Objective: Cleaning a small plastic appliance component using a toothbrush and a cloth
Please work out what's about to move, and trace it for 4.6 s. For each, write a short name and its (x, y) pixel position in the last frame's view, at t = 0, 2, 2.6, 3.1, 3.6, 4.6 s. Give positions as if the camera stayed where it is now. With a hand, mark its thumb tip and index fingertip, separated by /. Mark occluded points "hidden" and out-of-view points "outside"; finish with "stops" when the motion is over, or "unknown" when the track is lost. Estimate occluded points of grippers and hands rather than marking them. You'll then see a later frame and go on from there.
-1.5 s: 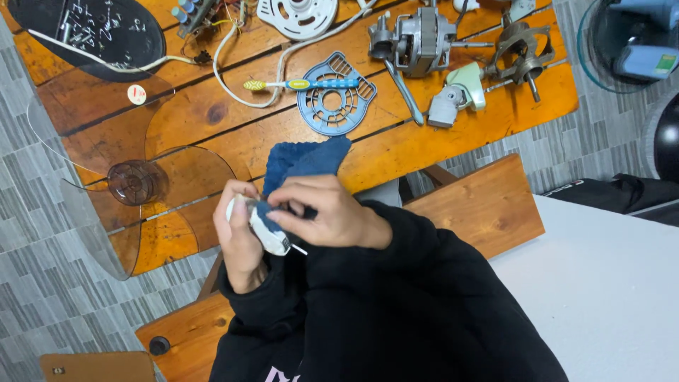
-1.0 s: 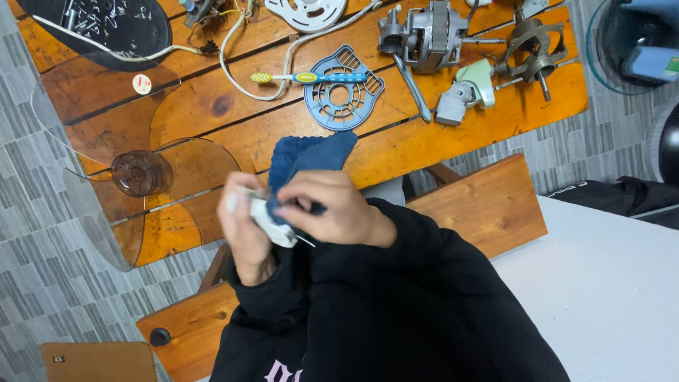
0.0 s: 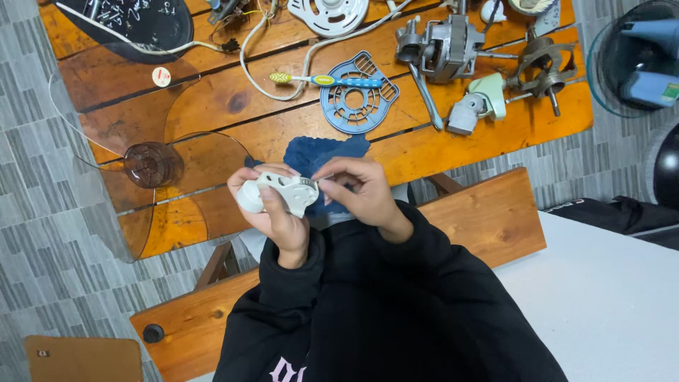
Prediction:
white plastic housing with metal pin: (281, 194) (509, 51) stops
small white plastic crank with metal link arm: hidden hidden hidden hidden (338, 84) (279, 200)
left hand: (263, 187)/(259, 175) (321, 172)/(303, 146) (320, 171)/(302, 144) (326, 166)/(310, 142) (300, 178)/(275, 139) (289, 181)/(291, 182)

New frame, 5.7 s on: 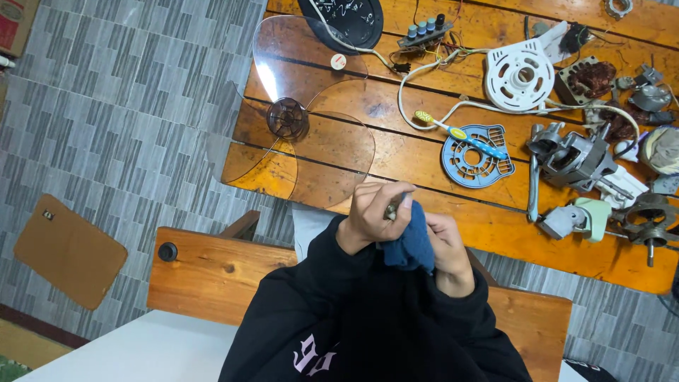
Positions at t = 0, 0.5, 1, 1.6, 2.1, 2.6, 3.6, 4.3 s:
blue cloth: (412, 239) (409, 244) (427, 227) (442, 209) (438, 171) (431, 167) (434, 175) (440, 161)
small white plastic crank with metal link arm: (393, 209) (382, 210) (392, 222) (406, 205) (406, 217) (412, 231) (405, 217) (374, 193)
left hand: (409, 196)/(415, 184) (399, 195)/(407, 187) (402, 208)/(408, 201) (396, 196)/(415, 196) (416, 199)/(420, 223) (420, 206)/(438, 189) (403, 184)/(406, 216) (376, 167)/(383, 198)
right hand: (413, 225)/(403, 234) (410, 236)/(412, 251) (436, 219)/(430, 230) (458, 199)/(453, 214) (450, 165)/(451, 172) (438, 180)/(434, 177) (429, 180)/(425, 190) (492, 184)/(503, 175)

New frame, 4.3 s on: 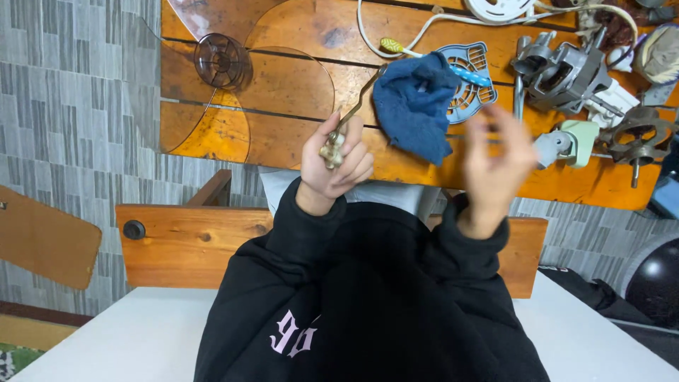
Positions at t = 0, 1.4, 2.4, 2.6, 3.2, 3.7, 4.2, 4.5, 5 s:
small white plastic crank with metal link arm: (335, 145) (408, 151) (380, 108) (375, 107) (367, 107) (364, 103) (358, 98) (360, 101) (366, 96)
grey-blue toothbrush: (519, 100) (451, 172) (401, 143) (390, 149) (400, 141) (398, 129) (384, 136) (395, 126) (386, 135)
left hand: (334, 112)/(346, 150) (374, 154)/(405, 107) (367, 142)/(387, 122) (364, 142)/(382, 124) (360, 140)/(373, 124) (354, 141)/(358, 107) (353, 132)/(356, 96) (353, 131)/(358, 96) (353, 135)/(359, 101)
right hand: (472, 116)/(484, 103) (444, 163)/(435, 147) (408, 158)/(412, 160) (405, 157)/(421, 164) (408, 153)/(426, 165) (404, 149)/(419, 160) (403, 145)/(416, 162) stops

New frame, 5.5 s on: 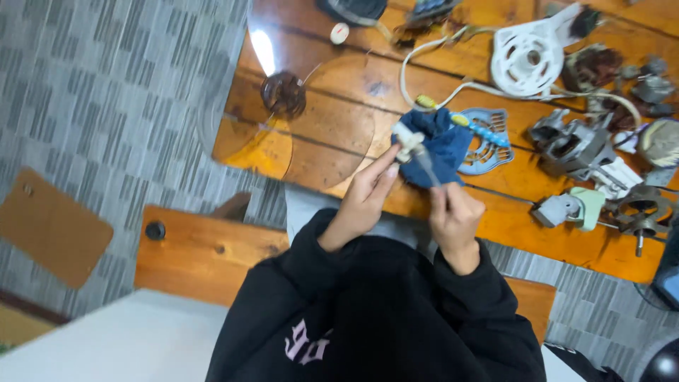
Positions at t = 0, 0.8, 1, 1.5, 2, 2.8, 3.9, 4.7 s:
small white plastic crank with metal link arm: (407, 142) (409, 144) (412, 137) (404, 139) (395, 138) (419, 139) (455, 150) (441, 155)
grey-blue toothbrush: (430, 171) (424, 176) (421, 173) (435, 170) (429, 168) (430, 172) (464, 182) (455, 186)
left hand: (392, 170)/(399, 145) (394, 171)/(404, 146) (397, 169)/(407, 143) (394, 165)/(401, 137) (386, 164)/(390, 135) (405, 170)/(422, 141) (440, 173)/(472, 155) (429, 176)/(454, 162)
right hand: (430, 187)/(435, 204) (432, 187)/(436, 204) (430, 185)/(435, 200) (433, 183)/(438, 200) (438, 179)/(439, 196) (437, 182)/(439, 199) (470, 191)/(463, 205) (462, 195)/(451, 204)

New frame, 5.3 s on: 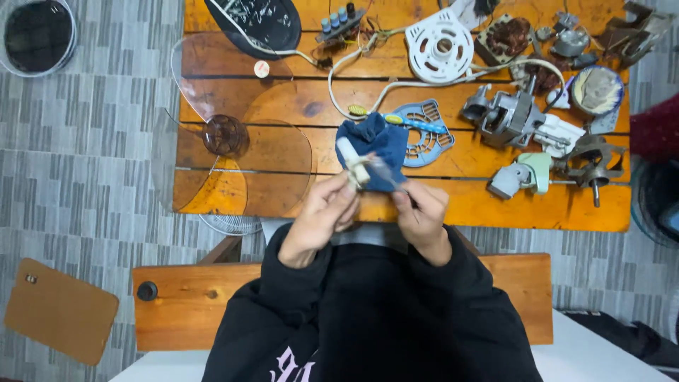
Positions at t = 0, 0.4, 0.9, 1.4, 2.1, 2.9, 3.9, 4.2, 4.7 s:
small white plastic crank with metal link arm: (353, 163) (341, 158) (338, 155) (333, 151) (335, 149) (336, 139) (351, 163) (356, 166) (343, 163)
grey-blue toothbrush: (394, 181) (380, 193) (380, 185) (372, 186) (372, 178) (365, 175) (382, 180) (384, 183) (375, 184)
left hand: (350, 180)/(370, 166) (342, 176)/(355, 149) (343, 171)/(342, 138) (340, 168)/(333, 139) (341, 164)/(333, 136) (346, 160)/(337, 135) (348, 185)/(369, 167) (353, 186)/(371, 174) (342, 183)/(361, 178)
right hand: (399, 191)/(397, 201) (380, 197)/(387, 198) (372, 194)/(382, 197) (374, 187)/(383, 198) (368, 183)/(378, 194) (370, 179)/(379, 189) (385, 182)/(389, 197) (387, 185)/(389, 195) (378, 190)/(382, 200)

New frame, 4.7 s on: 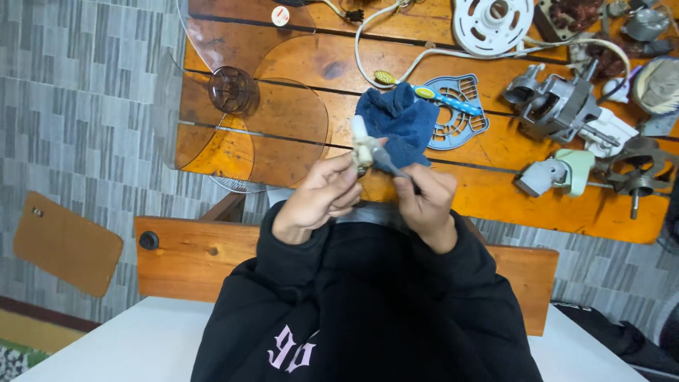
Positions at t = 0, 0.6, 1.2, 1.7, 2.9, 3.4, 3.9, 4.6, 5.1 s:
small white plastic crank with metal link arm: (363, 144) (354, 148) (346, 134) (342, 143) (358, 134) (354, 139) (357, 151) (360, 167) (347, 157)
grey-blue toothbrush: (395, 170) (390, 176) (378, 172) (390, 162) (384, 169) (385, 173) (384, 180) (380, 191) (381, 209)
left hand: (359, 167)/(381, 163) (352, 170)/(370, 143) (352, 159)/(349, 127) (346, 163)/(345, 133) (332, 156)/(335, 147) (337, 158)/(337, 120) (339, 161)/(352, 127) (336, 169)/(355, 139) (330, 165)/(350, 136)
right hand: (397, 178)/(399, 187) (393, 182)/(395, 196) (382, 176)/(387, 187) (385, 179)/(387, 194) (380, 173)/(388, 179) (382, 176)/(383, 183) (378, 184)/(385, 184) (372, 198)/(387, 190) (382, 211)/(389, 204)

